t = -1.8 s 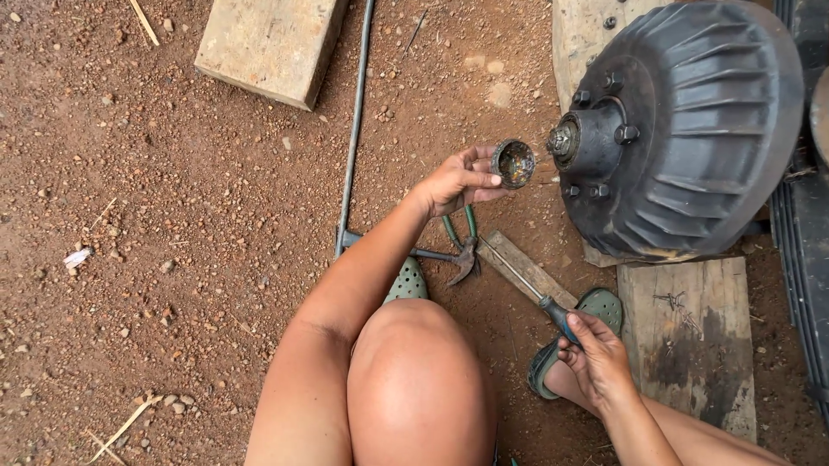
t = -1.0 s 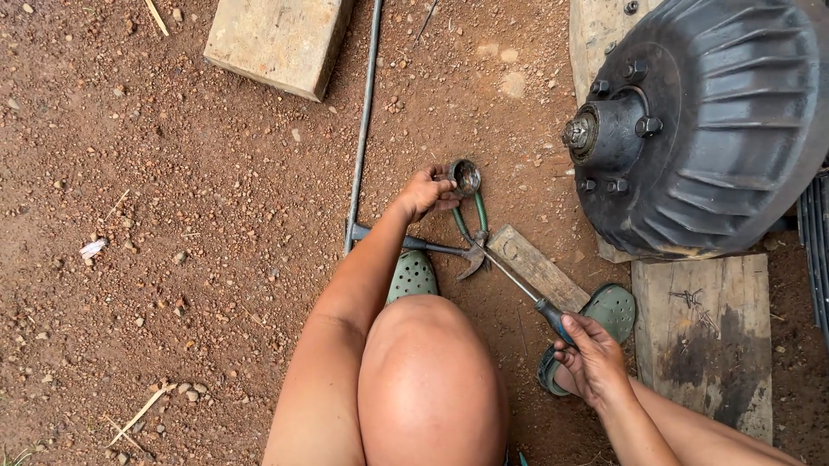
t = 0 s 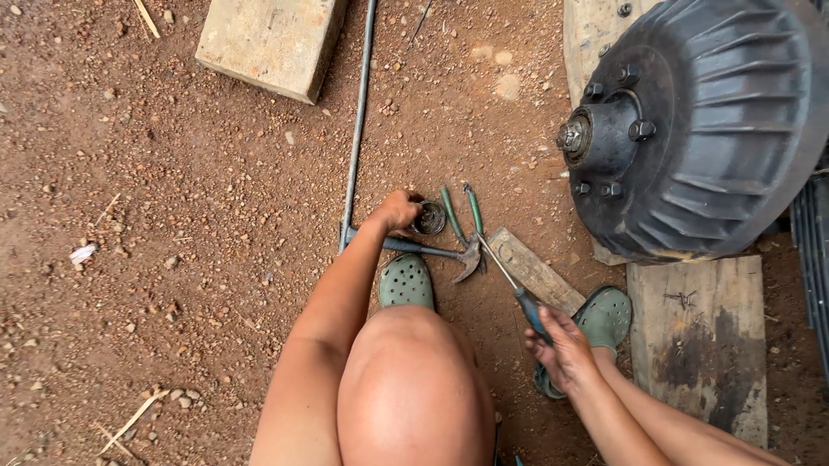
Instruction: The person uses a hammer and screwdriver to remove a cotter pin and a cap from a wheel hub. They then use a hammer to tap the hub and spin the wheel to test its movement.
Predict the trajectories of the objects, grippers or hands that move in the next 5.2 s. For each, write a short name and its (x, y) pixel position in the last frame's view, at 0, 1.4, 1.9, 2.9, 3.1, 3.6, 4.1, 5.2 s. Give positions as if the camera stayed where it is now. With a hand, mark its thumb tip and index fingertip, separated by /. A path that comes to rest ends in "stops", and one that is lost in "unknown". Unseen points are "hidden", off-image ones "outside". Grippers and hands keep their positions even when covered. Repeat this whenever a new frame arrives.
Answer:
dark-handled screwdriver: (516, 287) (485, 267) stops
left hand: (422, 207)/(423, 201) (472, 245)/(455, 242) (472, 235)/(465, 231) (584, 143)/(570, 119) (584, 144)/(572, 116) (566, 141)/(571, 127) (574, 142)/(578, 134) (562, 154)/(578, 142)
right hand: (543, 312)/(539, 311) (541, 243)/(545, 227) (655, 201)/(664, 198) (697, 171)/(709, 160) (695, 171)/(707, 160) (702, 173)/(716, 160) (712, 179)/(722, 167) (731, 184)/(738, 165)

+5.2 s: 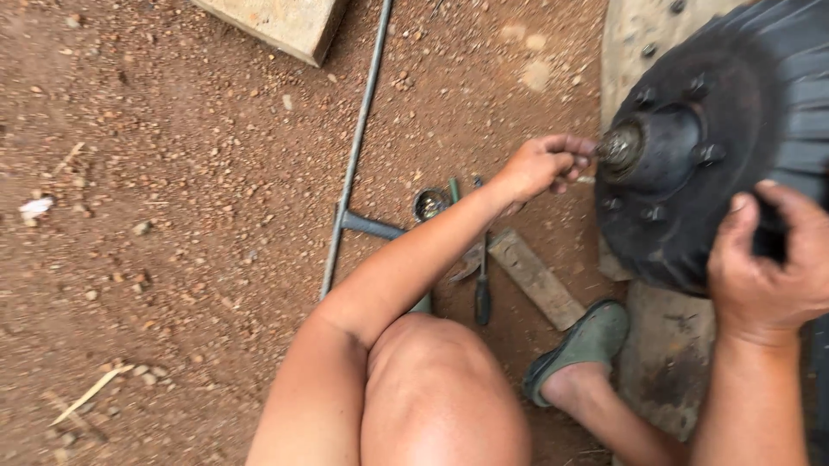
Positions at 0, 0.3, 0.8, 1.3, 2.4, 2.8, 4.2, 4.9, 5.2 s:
claw hammer with black handle: (394, 233) (394, 233) (394, 233) (394, 233) (394, 233) (394, 233) (394, 233) (416, 249) (412, 260)
left hand: (568, 164)/(585, 154) (535, 189)/(509, 194) (443, 248)/(446, 243) (572, 153)/(573, 140) (582, 143)/(582, 135) (569, 154)/(583, 140) (453, 259)/(461, 247) (440, 260)/(449, 243) (465, 259)/(458, 233)
right hand: (744, 228)/(757, 210) (732, 237)/(741, 216) (725, 227)/(742, 208) (737, 229)/(754, 215) (734, 225)/(747, 213) (740, 225)/(752, 213) (738, 239)/(754, 218) (730, 231)/(745, 222) (726, 232)/(741, 226)

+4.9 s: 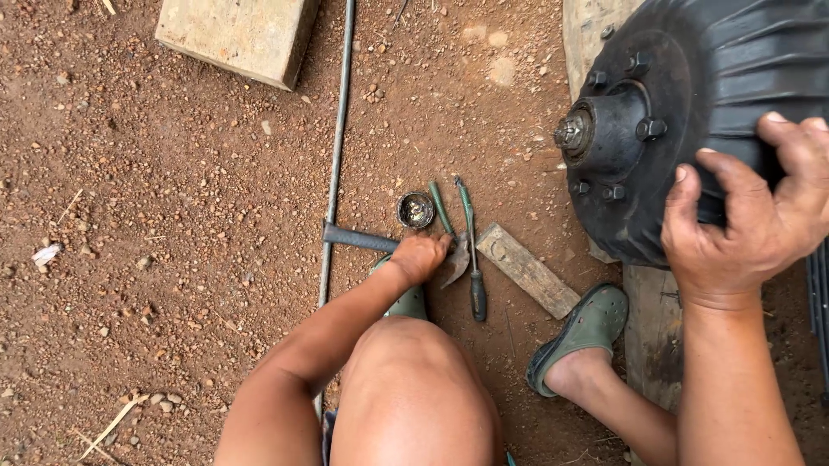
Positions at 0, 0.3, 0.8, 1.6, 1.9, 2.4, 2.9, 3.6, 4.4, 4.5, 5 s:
claw hammer with black handle: (409, 249) (402, 258) (457, 196) (502, 217) (504, 216) (504, 216) (501, 216) (495, 217) (475, 262) (478, 265) (473, 270)
left hand: (436, 257)/(444, 239) (455, 252)/(448, 228) (475, 135)/(489, 144) (525, 158)/(540, 167) (526, 158)/(543, 168) (527, 157)/(544, 167) (521, 156)/(538, 163) (513, 159)/(528, 166) (507, 230)/(499, 225) (510, 236)/(500, 237) (535, 181)/(529, 168)

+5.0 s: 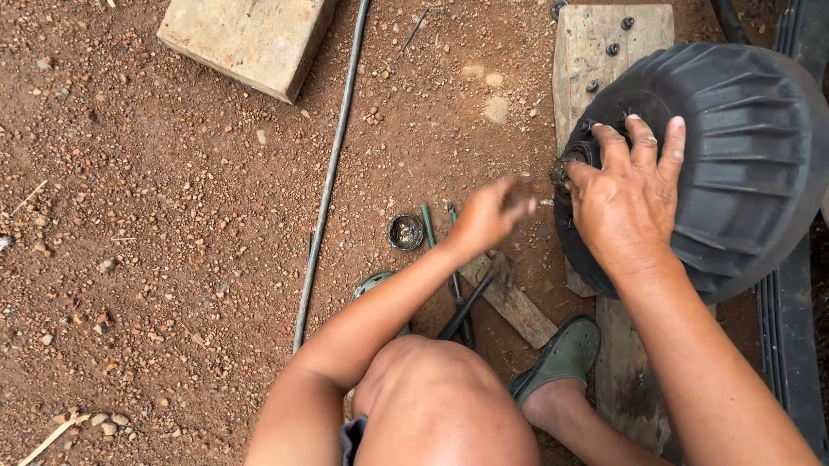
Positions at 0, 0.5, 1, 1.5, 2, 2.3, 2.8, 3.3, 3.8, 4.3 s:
claw hammer with black handle: (474, 295) (474, 295) (474, 295) (474, 295) (474, 295) (474, 295) (474, 295) (473, 297) (471, 296) (466, 250)
left hand: (530, 217)/(524, 204) (552, 185)/(556, 172) (552, 184)/(555, 172) (552, 178)/(552, 167) (551, 175)/(551, 168) (546, 183)/(556, 170) (538, 214)/(542, 187) (494, 286)/(493, 253) (497, 291)/(486, 273) (504, 209)/(508, 200)
right hand: (579, 184)/(575, 181) (578, 185)/(577, 175) (579, 184)/(577, 176) (577, 188)/(576, 176) (578, 189)/(576, 176) (579, 187)/(578, 176) (581, 190)/(579, 177) (578, 190)/(575, 178) (580, 207)/(569, 177) (583, 208)/(572, 173)

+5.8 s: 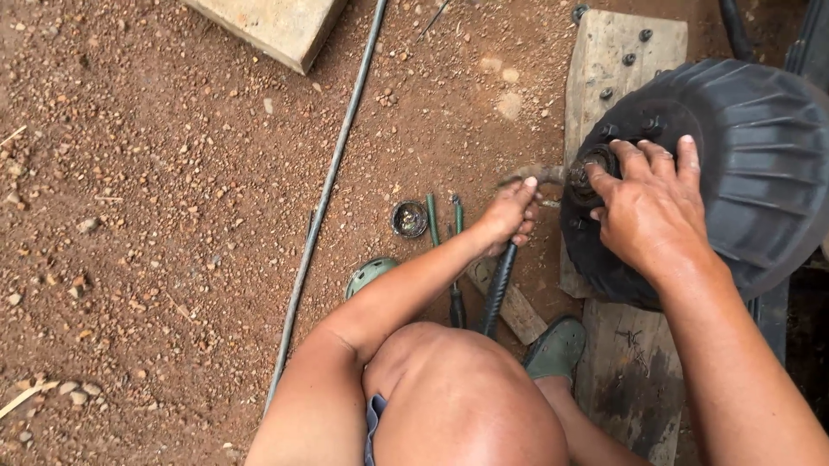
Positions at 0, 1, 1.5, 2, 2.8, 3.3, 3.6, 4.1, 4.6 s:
claw hammer with black handle: (512, 241) (517, 245) (514, 240) (480, 279) (477, 293) stops
left hand: (528, 180)/(533, 197) (531, 185)/(538, 202) (530, 181)/(536, 199) (506, 254)/(506, 249) (553, 181)/(556, 166) stops
right hand: (597, 211)/(589, 168) (597, 213)/(590, 168) (597, 216)/(591, 167) (599, 211)/(590, 166) (714, 196)/(773, 157) (712, 195)/(761, 163) (712, 196)/(759, 166) (711, 193)/(760, 164) (710, 189)/(757, 162)

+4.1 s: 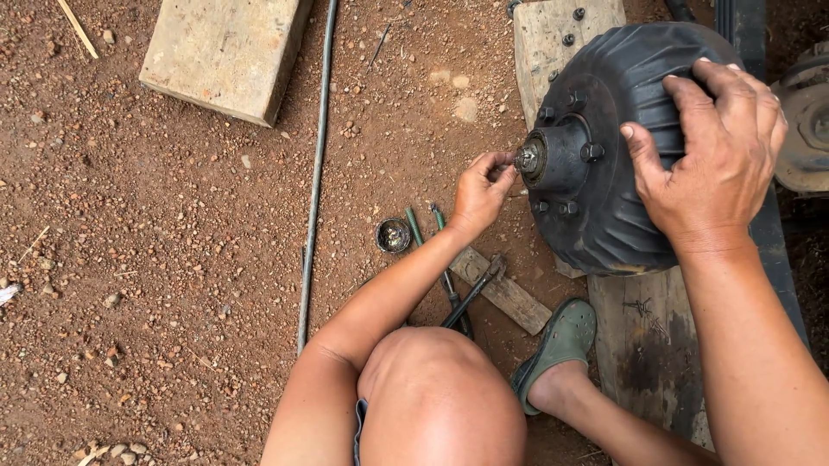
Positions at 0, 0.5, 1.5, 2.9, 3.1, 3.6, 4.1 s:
black ribbed brake drum hub: (640, 150) (640, 150) (640, 150) (640, 150) (634, 165) (619, 159) (624, 159)
left hand: (513, 170)/(514, 156) (511, 169)/(514, 156) (542, 153)/(524, 153) (478, 140)/(496, 151) (508, 123)/(509, 122) (628, 5)/(623, 17) (633, 60)/(640, 45)
right hand: (639, 149)/(676, 110) (637, 145)/(672, 108) (657, 108)/(720, 63) (641, 121)/(684, 86) (655, 132)/(688, 91) (657, 67)/(663, 59) (656, 149)/(681, 114)

